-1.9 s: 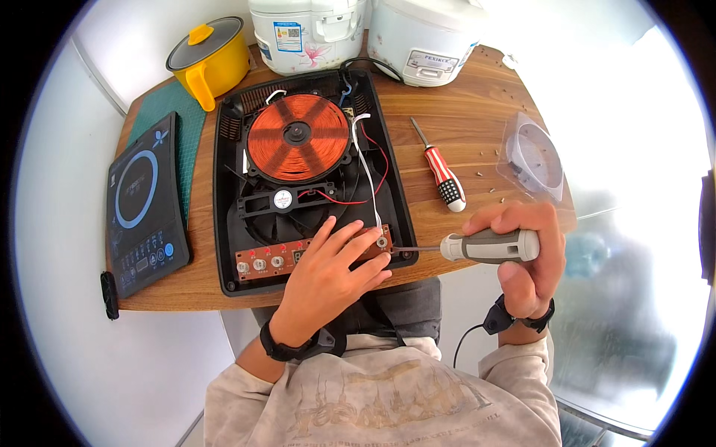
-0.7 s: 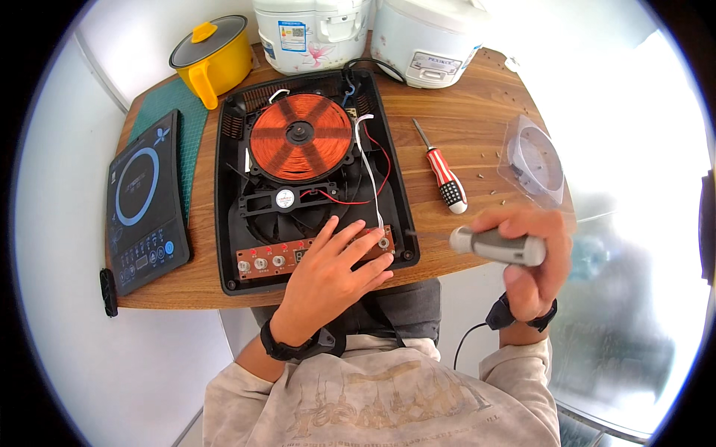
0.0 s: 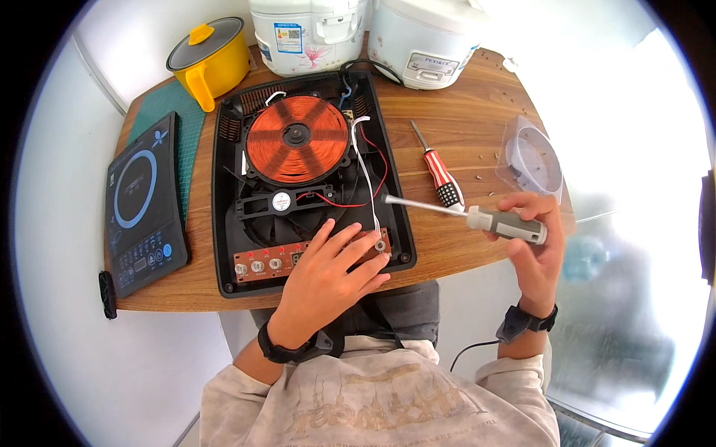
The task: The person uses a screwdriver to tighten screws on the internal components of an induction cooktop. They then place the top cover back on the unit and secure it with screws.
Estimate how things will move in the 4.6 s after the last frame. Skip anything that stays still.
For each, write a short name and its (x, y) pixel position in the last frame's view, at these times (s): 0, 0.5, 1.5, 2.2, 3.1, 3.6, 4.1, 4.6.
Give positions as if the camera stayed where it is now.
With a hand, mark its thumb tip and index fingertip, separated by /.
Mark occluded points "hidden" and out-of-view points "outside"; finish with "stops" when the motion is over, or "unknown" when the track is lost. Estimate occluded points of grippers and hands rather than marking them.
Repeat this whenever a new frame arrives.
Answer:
grey and white screwdriver: (487, 220) (482, 236) (481, 237) (461, 251) (402, 250) (415, 241) (435, 218) (433, 203)
right hand: (503, 243)/(523, 213) (508, 252)/(518, 225) (505, 249)/(514, 221) (489, 264)/(490, 231) (417, 264)/(432, 238) (411, 271)/(437, 222) (390, 239)/(470, 218) (395, 220)/(459, 197)

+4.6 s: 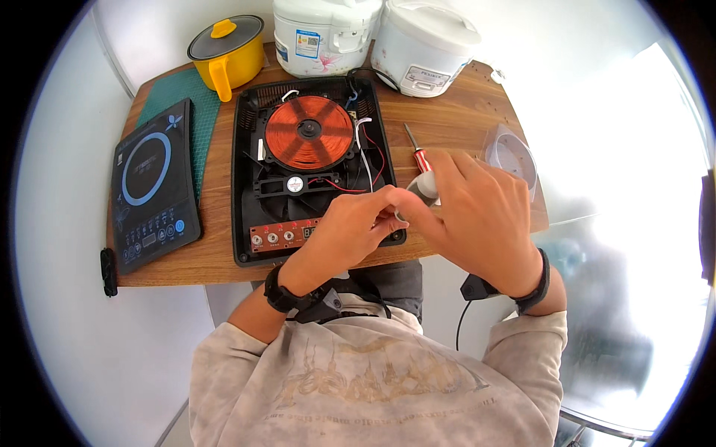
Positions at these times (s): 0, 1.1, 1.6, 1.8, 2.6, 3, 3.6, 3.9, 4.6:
grey and white screwdriver: (422, 189) (425, 209) (431, 205) (429, 205) (430, 203) (431, 200) (426, 209) (424, 215) (420, 210)
left hand: (403, 226)/(403, 206) (410, 223)/(418, 201) (415, 224)/(417, 198) (415, 221)/(417, 197) (416, 221)/(416, 198) (416, 221)/(416, 199) (413, 226)/(414, 203) (412, 229)/(417, 205) (402, 226)/(406, 212)
right hand: (395, 198)/(442, 184) (455, 220)/(431, 188) (477, 211)/(445, 192) (473, 207)/(445, 194) (474, 204)/(449, 197) (474, 206)/(450, 200) (459, 216)/(443, 210) (455, 225)/(442, 214) (403, 222)/(431, 200)

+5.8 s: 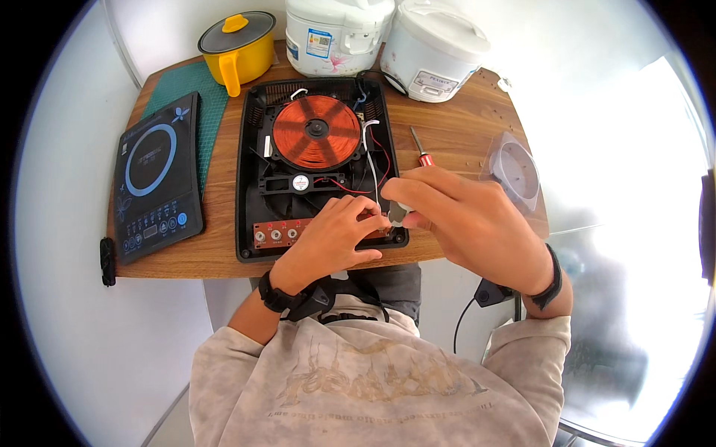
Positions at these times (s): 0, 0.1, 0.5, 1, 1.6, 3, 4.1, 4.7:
grey and white screwdriver: (398, 211) (400, 207) (429, 199) (415, 207) (432, 217) (471, 215) (456, 223) (456, 220)
left hand: (378, 256)/(386, 227) (378, 255)/(386, 227) (378, 254)/(389, 228) (377, 255)/(388, 229) (378, 256)/(388, 231) (368, 240)/(379, 220) stops
right hand: (420, 228)/(395, 187) (416, 222)/(400, 181) (403, 196)/(447, 188) (422, 198)/(427, 176) (435, 224)/(460, 204) (477, 211)/(493, 198) (466, 235)/(471, 205) (474, 232)/(476, 206)

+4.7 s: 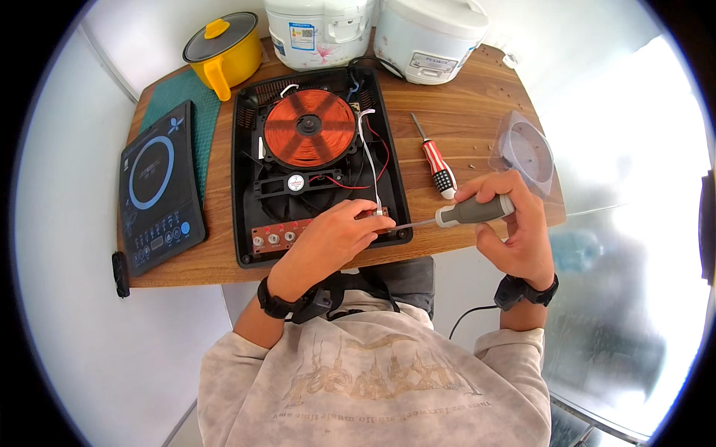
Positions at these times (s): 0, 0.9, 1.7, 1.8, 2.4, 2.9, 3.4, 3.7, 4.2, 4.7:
grey and white screwdriver: (459, 215) (419, 194) hidden hidden hidden hidden hidden hidden hidden hidden
stars-and-stripes screwdriver: (436, 161) (436, 161) (436, 161) (436, 161) (436, 161) (436, 161) (436, 161) (436, 161) (437, 160) (491, 219)
left hand: (373, 238)/(392, 224) (354, 192)/(362, 171) unknown
right hand: (479, 226)/(480, 199) (417, 209)/(429, 199) (245, 299)/(251, 261) (242, 297)/(253, 269) (243, 290)/(260, 276) (278, 319)/(268, 277) (432, 174)/(441, 155) (435, 173)/(447, 157) (438, 179)/(449, 162) (497, 227)/(528, 208)

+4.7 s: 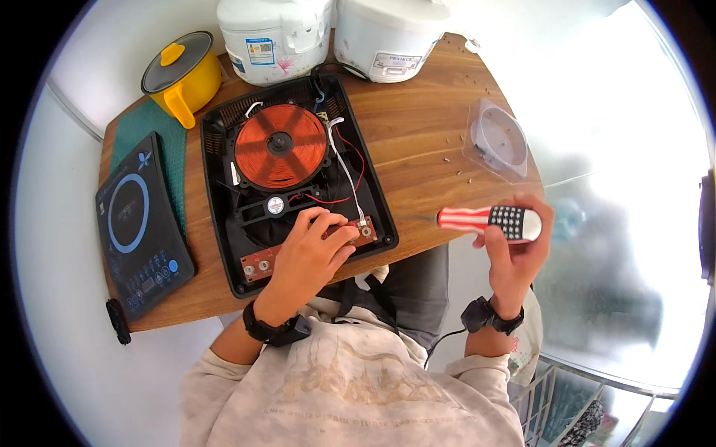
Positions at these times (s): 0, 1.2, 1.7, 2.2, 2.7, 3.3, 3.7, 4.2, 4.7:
stars-and-stripes screwdriver: (475, 220) (429, 225) (424, 229) (411, 234) (396, 245) (387, 253) (403, 256) (401, 246) (395, 241)
right hand: (481, 224)/(509, 201) (409, 223)/(427, 185) (418, 223)/(440, 187) (416, 235)/(438, 201) (413, 242)/(418, 194) (425, 229)/(401, 208) (406, 243)/(432, 220) (398, 226)/(418, 186) (398, 231)/(412, 203)

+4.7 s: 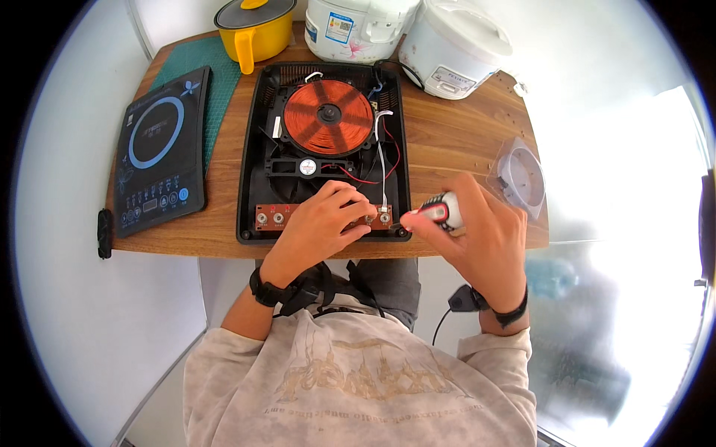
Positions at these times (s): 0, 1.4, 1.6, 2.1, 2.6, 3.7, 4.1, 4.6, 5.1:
stars-and-stripes screwdriver: (431, 212) (427, 214) (433, 216) (431, 223) (432, 216) (448, 204) (429, 195) (436, 196) (436, 196)
left hand: (365, 230)/(370, 214) (366, 229)/(369, 215) (366, 229)/(369, 215) (366, 230)/(367, 215) (365, 229)/(368, 216) (355, 230)/(361, 215) (275, 219)/(275, 198) (247, 229)/(254, 207) (245, 224)/(252, 199)
right hand: (423, 218)/(444, 196) (429, 219)/(441, 175) (444, 210)/(451, 168) (433, 228)/(441, 186) (429, 221)/(442, 187) (448, 219)/(467, 221) (427, 215)/(442, 205) (459, 195)/(468, 190) (474, 167)/(472, 159)

